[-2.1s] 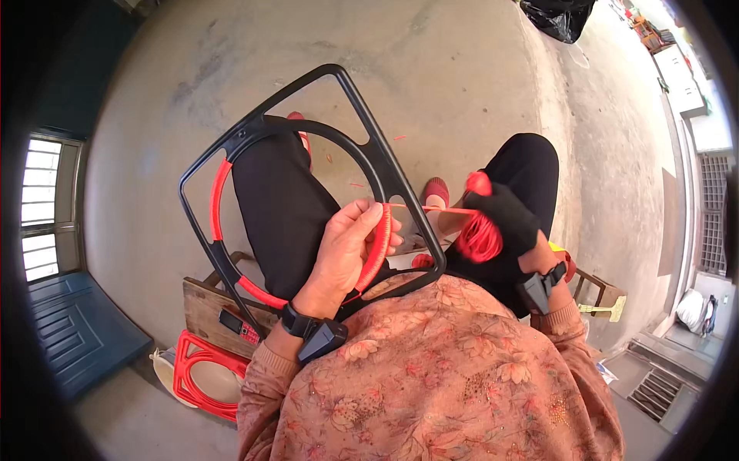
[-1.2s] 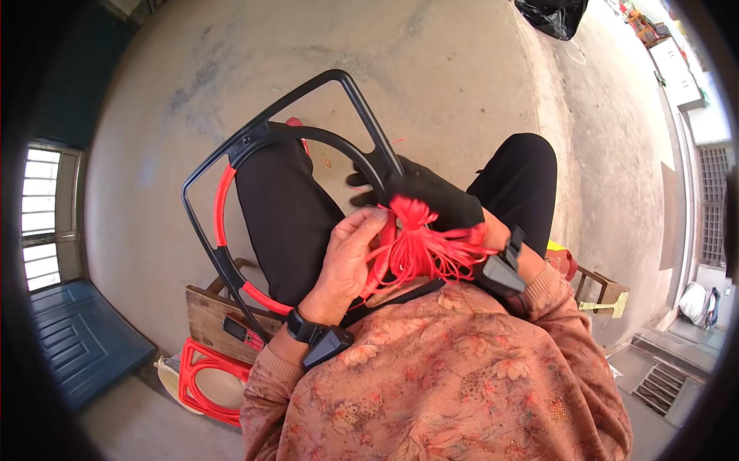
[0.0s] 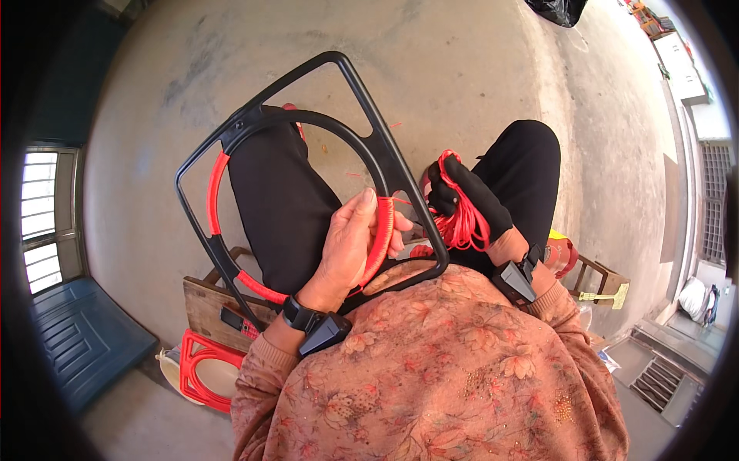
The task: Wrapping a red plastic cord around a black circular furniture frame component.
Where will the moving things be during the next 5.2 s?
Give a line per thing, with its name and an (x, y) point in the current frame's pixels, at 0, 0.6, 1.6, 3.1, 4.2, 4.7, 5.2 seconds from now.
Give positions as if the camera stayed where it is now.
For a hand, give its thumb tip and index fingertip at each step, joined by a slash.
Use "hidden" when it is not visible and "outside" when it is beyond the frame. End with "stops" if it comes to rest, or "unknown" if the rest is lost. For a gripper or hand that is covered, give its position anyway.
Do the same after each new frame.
black plastic frame with ring: (300, 207) (298, 199) (297, 192) (282, 194) (284, 201) (264, 203) (264, 204)
red plastic cord bundle: (460, 213) (453, 198) (350, 118) (400, 128) (385, 207) (441, 252) (492, 242)
left hand: (374, 193)/(397, 198) (374, 193)/(393, 197) (381, 207)/(395, 228) (352, 237)/(354, 252) (354, 235)/(371, 228) (334, 197)/(341, 204) (340, 205)/(338, 200)
right hand: (454, 158)/(440, 180) (471, 142)/(456, 154) (383, 79)/(349, 89) (448, 159)/(428, 119) (405, 170)/(395, 137) (462, 236)/(449, 229) (529, 247)/(485, 211)

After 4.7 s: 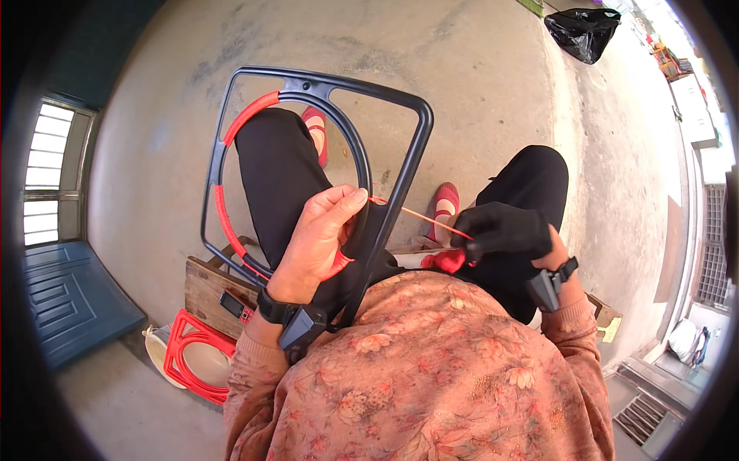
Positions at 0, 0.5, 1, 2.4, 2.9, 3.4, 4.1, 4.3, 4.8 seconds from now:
black plastic frame with ring: (293, 190) (290, 192) (287, 191) (308, 184) (311, 184) (307, 184) (296, 187) (288, 195) (294, 190)
red plastic cord bundle: (450, 260) (500, 256) (504, 245) (393, 180) (431, 156) (519, 165) (603, 223) stops
left hand: (361, 195)/(367, 202) (363, 204)/(362, 199) (362, 200)/(363, 200) (374, 185)/(384, 212) (379, 201)/(400, 211) (381, 200)/(396, 208) (368, 196)/(382, 203) (368, 195)/(372, 195) (372, 201)/(375, 208)
right hand: (473, 247)/(460, 241) (534, 263)/(496, 227) (513, 241)/(499, 208) (407, 165)/(379, 155) (443, 161)/(439, 143) (533, 146)/(517, 134) (635, 211)/(622, 200) (639, 204)/(626, 196) (609, 198)/(595, 194)

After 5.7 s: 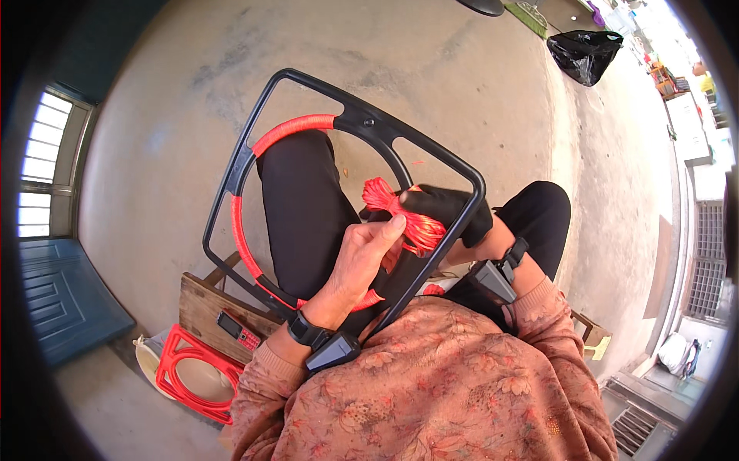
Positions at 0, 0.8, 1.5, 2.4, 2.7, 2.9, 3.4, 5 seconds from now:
red plastic cord bundle: (404, 217) (592, 219) (454, 231) (518, 192) (598, 248) (593, 245) (410, 218) (597, 234)
left hand: (396, 221)/(402, 249) (385, 231)/(408, 240) (410, 240)/(411, 248) (390, 236)/(409, 248) (395, 230)/(414, 244) (409, 243)/(410, 251) (411, 245)/(409, 257) (396, 245)/(408, 250)
right hand: (414, 213)/(400, 201) (574, 220)/(559, 213) (511, 253)/(503, 234) (538, 192)/(520, 187) (605, 230)/(598, 218) (608, 225)/(597, 216) (449, 296)/(433, 302) (584, 229)/(586, 226)

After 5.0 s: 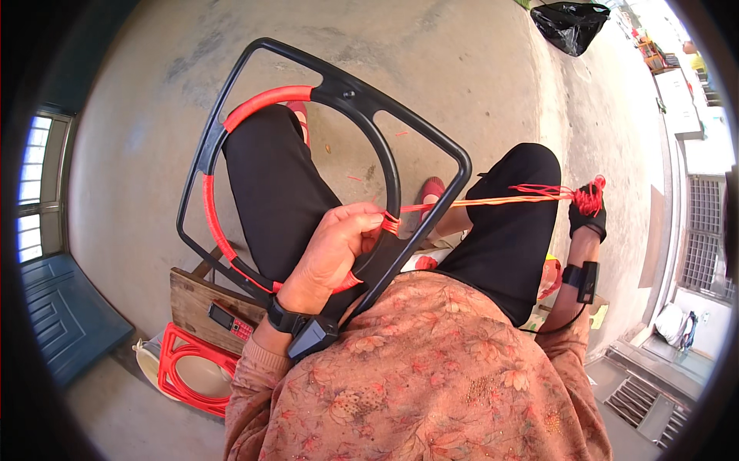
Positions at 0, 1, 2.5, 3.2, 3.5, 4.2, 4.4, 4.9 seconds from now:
red plastic cord bundle: (588, 198) (460, 213) (576, 196) (395, 197) (472, 109) (562, 197) (442, 208) (393, 198)
left hand: (374, 217)/(388, 221) (383, 221)/(381, 226) (382, 210)/(384, 218) (364, 189)/(381, 217) (383, 211)/(395, 216) (379, 206)/(380, 213) (381, 210)/(381, 218) (367, 193)/(382, 210)
right hand: (573, 193)/(576, 190) (505, 221)/(494, 203) (591, 175)/(577, 167) (409, 169)/(383, 169) (485, 119)/(463, 118) (582, 186)/(568, 180) (500, 231)/(489, 201) (402, 179)/(371, 173)

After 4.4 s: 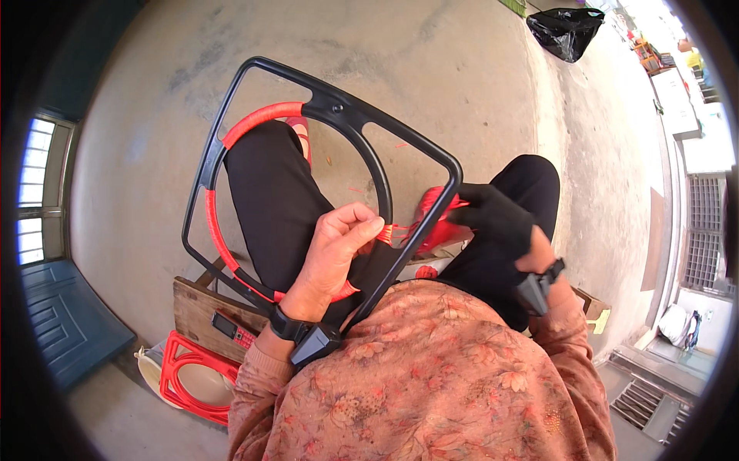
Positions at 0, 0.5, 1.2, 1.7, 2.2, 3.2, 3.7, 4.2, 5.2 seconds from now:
black plastic frame with ring: (299, 205) (299, 205) (294, 203) (298, 204) (297, 203) (292, 203) (285, 208) (281, 210) (264, 218)
red plastic cord bundle: (439, 219) (391, 209) (596, 210) (547, 219) (422, 236) (435, 232) (451, 228) (457, 208) (359, 184)
left hand: (379, 222)/(378, 229) (365, 205)/(380, 222) (364, 210)/(378, 217) (378, 218)/(381, 224) (375, 218)/(377, 227) (390, 231)/(382, 225) (373, 219)/(372, 223) (368, 204)/(375, 212) (340, 197)/(357, 217)
right hand: (497, 240)/(485, 211) (398, 191)/(369, 186) (605, 187)/(598, 194) (560, 201)/(555, 190) (411, 255)/(398, 217) (418, 232)/(415, 228) (450, 209)/(427, 204) (457, 180)/(440, 178) (378, 175)/(349, 165)

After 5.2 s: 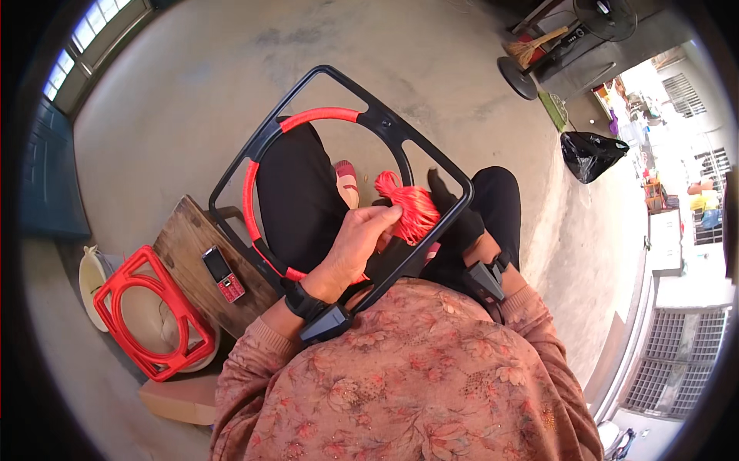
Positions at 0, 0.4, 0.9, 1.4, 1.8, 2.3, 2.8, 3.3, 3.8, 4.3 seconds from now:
red plastic cord bundle: (410, 209) (455, 152) (561, 237) (498, 233) (400, 215) (439, 155) (558, 232) (553, 215) (450, 225) (438, 235)
right hand: (424, 209)/(408, 192) (476, 169)/(467, 164) (570, 223)/(561, 221) (509, 229)/(500, 220) (415, 203)/(400, 188) (460, 162)/(443, 160) (571, 207)/(563, 213) (568, 202)/(558, 206) (481, 234)/(468, 217) (434, 220)/(423, 214)

